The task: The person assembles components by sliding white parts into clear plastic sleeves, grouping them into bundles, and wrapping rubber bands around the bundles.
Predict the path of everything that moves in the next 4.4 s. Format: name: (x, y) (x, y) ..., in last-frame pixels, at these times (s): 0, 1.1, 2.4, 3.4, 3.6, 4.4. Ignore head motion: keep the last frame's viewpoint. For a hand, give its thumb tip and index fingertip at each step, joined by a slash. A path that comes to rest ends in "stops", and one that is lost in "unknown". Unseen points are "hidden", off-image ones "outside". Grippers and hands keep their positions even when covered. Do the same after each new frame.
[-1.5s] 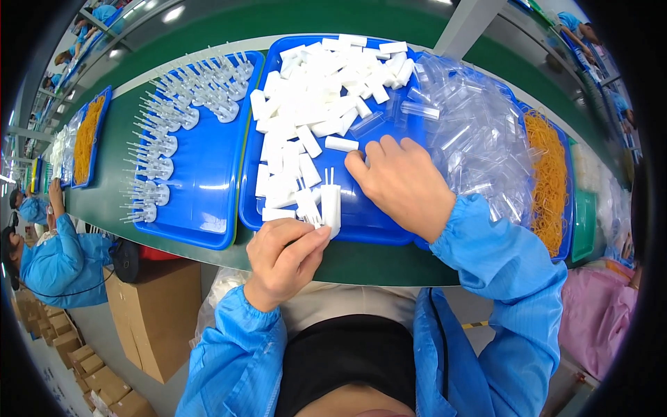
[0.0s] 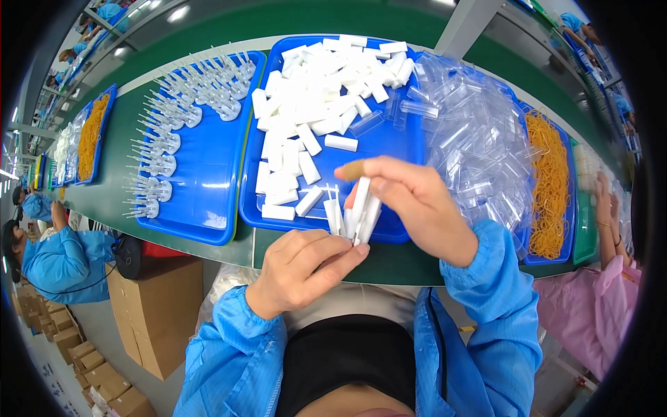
bundle of white parts on a clear pronged holder: (350, 217) (326, 208) (362, 222) (344, 216) (350, 222) (336, 223)
white wedge-shaped part: (341, 143) (341, 143) (386, 169) (344, 213) (349, 217) (327, 230)
white wedge-shaped part: (360, 201) (326, 204) hidden hidden hidden hidden
left hand: (342, 261)/(363, 246) (329, 244)/(318, 233) (346, 257)/(360, 249) (337, 242)/(328, 231) (339, 242)/(331, 229) (339, 252)/(328, 217)
right hand: (377, 182)/(349, 173) (357, 167)/(347, 141) (393, 161)/(378, 140) (354, 201)/(354, 182) (343, 225)/(343, 203) (386, 214)/(381, 182)

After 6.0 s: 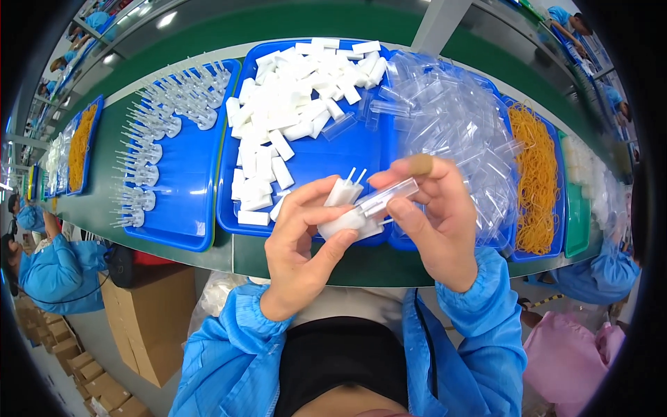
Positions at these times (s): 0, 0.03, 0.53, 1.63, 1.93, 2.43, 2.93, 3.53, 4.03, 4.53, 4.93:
bundle of white parts on a clear pronged holder: (350, 212) (350, 212) (349, 218) (339, 193) (350, 198) (348, 202) (365, 232) (353, 211) (360, 218) (357, 216) (355, 215)
clear plastic sleeve: (388, 197) (387, 198) (380, 212) (351, 173) (359, 195) (340, 196) (354, 221) (346, 218) hidden hidden hidden
clear plastic sleeve: hidden hidden hidden hidden hidden hidden hidden hidden (441, 223) (418, 209) (394, 212)
left hand: (353, 233)/(348, 208) (352, 234)/(348, 209) (350, 231)/(348, 211) (347, 228)/(335, 176) (357, 235)/(345, 183) (338, 224)/(335, 184) (344, 239)/(360, 208) (350, 236)/(348, 200) (353, 239)/(370, 214) (353, 239)/(348, 213) (350, 235)/(346, 208)
right hand: (395, 203)/(398, 164) (394, 205)/(397, 166) (376, 221)/(389, 190) (351, 227)/(363, 147) (355, 219)/(364, 159) (367, 240)/(377, 147) (387, 263)/(384, 235) (435, 260)/(437, 237) (450, 232)/(452, 213) (431, 213)/(426, 196) (405, 210)/(399, 192)

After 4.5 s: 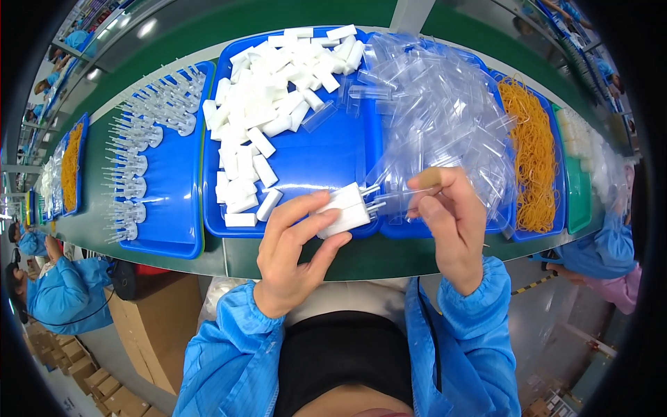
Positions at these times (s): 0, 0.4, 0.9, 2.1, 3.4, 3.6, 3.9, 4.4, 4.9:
bundle of white parts on a clear pronged holder: (343, 210) (341, 208) (342, 206) (342, 211) (341, 197) (345, 198) (346, 215) (335, 212) (322, 213)
clear plastic sleeve: (406, 197) (381, 202) (374, 194) (367, 209) (350, 197) (354, 201) (351, 219) hidden hidden
left hand: (342, 233)/(331, 208) (338, 229)/(330, 203) (342, 231)/(344, 205) (340, 224)/(339, 203) (354, 239)/(333, 183) (335, 229)/(318, 178) (329, 232)/(320, 188) (333, 238)/(332, 212) (331, 245)/(322, 216)
right hand: (421, 200)/(414, 182) (392, 199)/(384, 180) (392, 191)/(379, 168) (384, 207)/(377, 178) (344, 219)/(356, 161) (355, 226)/(363, 173) (351, 243)/(358, 193) (421, 251)/(437, 230) (472, 267)/(478, 266)

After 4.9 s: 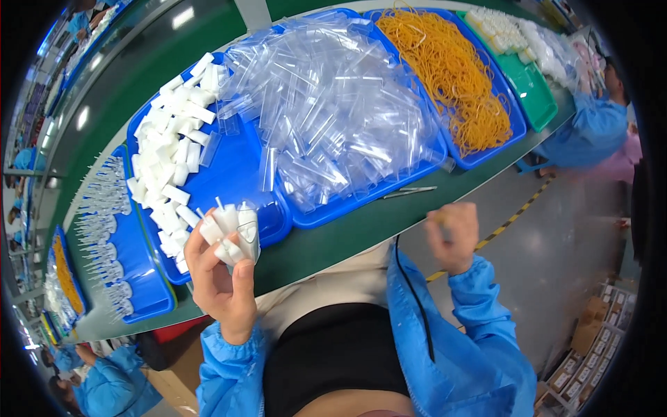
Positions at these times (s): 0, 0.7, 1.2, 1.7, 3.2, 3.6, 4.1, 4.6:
bundle of white parts on a clear pronged holder: (231, 234) (235, 238) (230, 240) (255, 226) (298, 218) (303, 219) (296, 215) (280, 205)
clear plastic sleeve: hidden hidden hidden hidden (331, 205) (334, 204) (322, 202) (288, 197)
left hand: (250, 259)/(234, 236) (252, 260)/(235, 239) (249, 256)/(228, 244) (267, 247)/(248, 226) (306, 241)/(304, 214) (316, 237)/(310, 212) (301, 233)/(301, 203) (302, 234)/(280, 188)
right hand: (435, 214)/(439, 212) (470, 203)/(465, 205) (325, 232)/(314, 225) (327, 234)/(310, 220) (318, 223)/(333, 179) (326, 217)/(338, 177) (314, 218)/(318, 175) (300, 221)/(279, 155)

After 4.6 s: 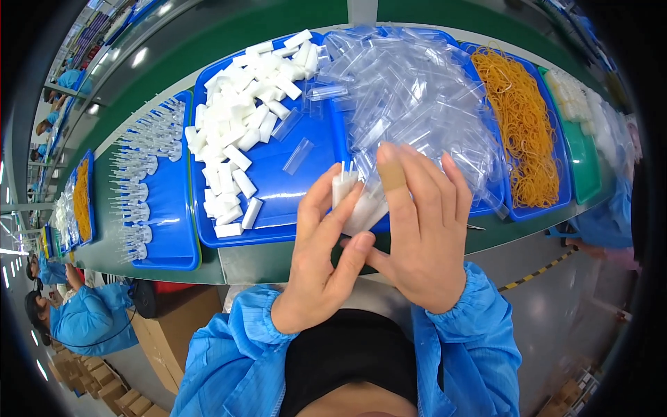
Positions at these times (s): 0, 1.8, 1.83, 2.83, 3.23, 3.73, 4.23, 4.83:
bundle of white parts on a clear pronged holder: (357, 203) (375, 213) (373, 213) (365, 214) (361, 209) (360, 201) (365, 208) (349, 209)
clear plastic sleeve: hidden (422, 194) (420, 196) (401, 218) (389, 214) (373, 200) (375, 210) hidden
left hand: (365, 236)/(362, 187) (375, 237)/(383, 210) (375, 237)/(383, 211) (366, 232)/(371, 212) (363, 235)/(368, 199) (380, 248)/(364, 183) (356, 240)/(338, 182) (350, 235)/(343, 206)
right hand: (368, 224)/(381, 156) (449, 188)/(444, 146) (439, 194)/(436, 152) (406, 223)/(412, 200) (396, 217)/(396, 190) (367, 209)/(379, 152) (373, 236)/(385, 187) (441, 200)/(455, 170)

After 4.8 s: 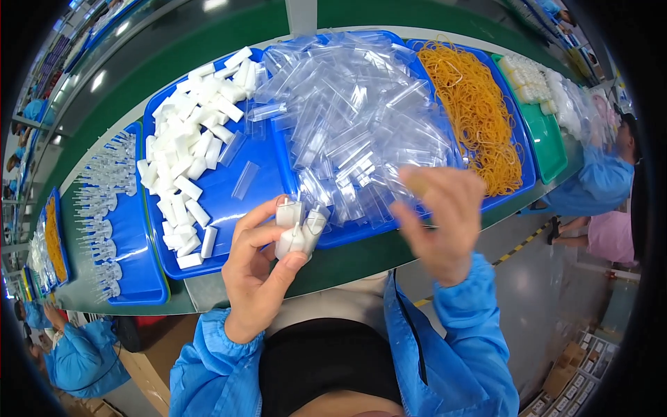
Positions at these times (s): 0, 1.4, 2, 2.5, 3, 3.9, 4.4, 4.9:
bundle of white parts on a clear pronged holder: (298, 230) (309, 229) (315, 232) (306, 224) (310, 219) (307, 239) (303, 264) (295, 257)
clear plastic sleeve: hidden (345, 224) (353, 236) (328, 216) (319, 210) (310, 240) hidden hidden
left hand: (303, 255)/(292, 228) (314, 252)/(309, 230) (321, 246)/(321, 232) (318, 247)/(309, 219) (323, 249)/(303, 202) (293, 245)/(306, 209) (331, 286)/(333, 232) (350, 288)/(317, 253)
right hand: (393, 208)/(403, 176) (333, 233)/(335, 186) (336, 243)/(348, 215) (326, 237)/(327, 170) (324, 241)/(322, 170) (315, 270)/(302, 217) (322, 285)/(313, 240) (475, 152)/(480, 146)

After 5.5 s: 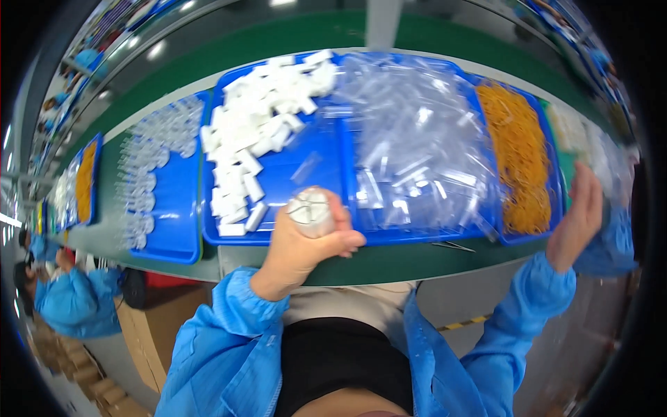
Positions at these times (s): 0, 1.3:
bundle of white parts on a clear pronged holder: (311, 213) (328, 313)
left hand: (354, 237)/(335, 215) (370, 313)/(357, 283)
right hand: (567, 166)/(561, 156) (375, 226)/(417, 139)

